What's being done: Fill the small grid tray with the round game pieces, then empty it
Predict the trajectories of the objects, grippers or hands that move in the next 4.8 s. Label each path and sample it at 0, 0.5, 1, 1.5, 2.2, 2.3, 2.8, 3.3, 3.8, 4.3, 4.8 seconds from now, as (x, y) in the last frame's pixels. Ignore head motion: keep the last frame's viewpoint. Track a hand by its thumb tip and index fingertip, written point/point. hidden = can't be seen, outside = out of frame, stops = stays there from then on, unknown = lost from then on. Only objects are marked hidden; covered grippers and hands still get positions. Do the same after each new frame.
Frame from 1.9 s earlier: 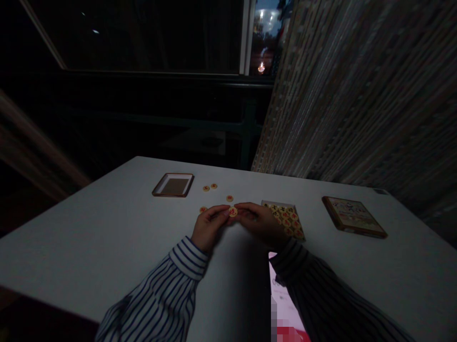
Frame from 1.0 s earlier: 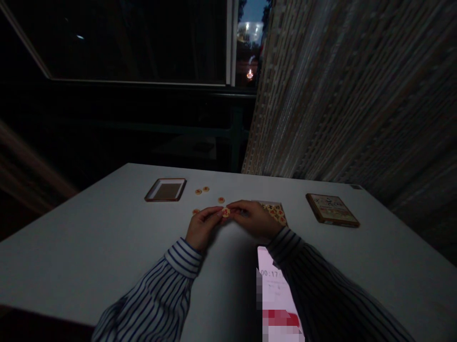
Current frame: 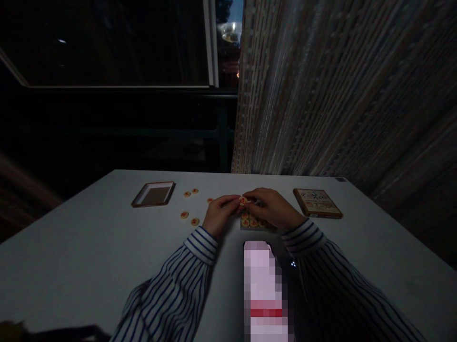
round wooden game piece: (243, 200) (249, 198) (245, 198) (244, 199) (250, 200) (251, 201) (252, 203) (251, 204) stops
right hand: (247, 205)/(241, 198) (252, 202)/(247, 195) (247, 199)/(242, 195) (245, 202)/(240, 197) (251, 203)/(248, 197) (252, 203)/(248, 197) (252, 204)/(250, 201) (253, 206)/(250, 202) (254, 208)/(251, 205) (255, 209)/(251, 207) (256, 209)/(254, 209)

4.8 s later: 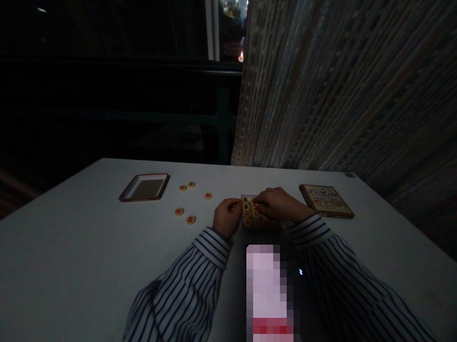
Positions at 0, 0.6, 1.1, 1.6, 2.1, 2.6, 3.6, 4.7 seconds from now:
left hand: (241, 203)/(243, 202) (241, 203)/(243, 203) (241, 204)/(243, 203) (241, 203)/(243, 202) (234, 202)/(235, 200) (217, 194)/(216, 187) (210, 197)/(208, 191) (211, 192)/(210, 185)
right hand: (259, 207)/(256, 206) (260, 206)/(258, 207) (260, 207)/(258, 208) (260, 203)/(257, 204) (256, 193)/(253, 194) (242, 190)/(240, 191) (238, 198)/(235, 196) (238, 199)/(236, 196)

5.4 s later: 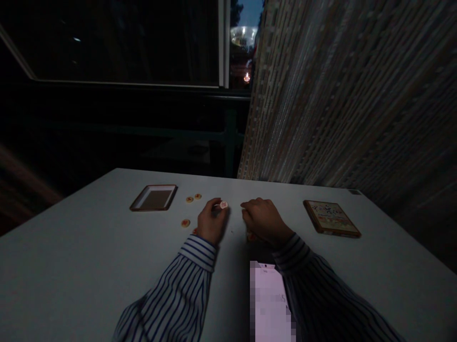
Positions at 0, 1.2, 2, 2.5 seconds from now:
round wooden game piece: (224, 205) (241, 214) (244, 215) (245, 216)
left hand: (226, 208)/(221, 200) (245, 218)/(239, 211) (248, 220)/(244, 213) (245, 216)/(244, 212)

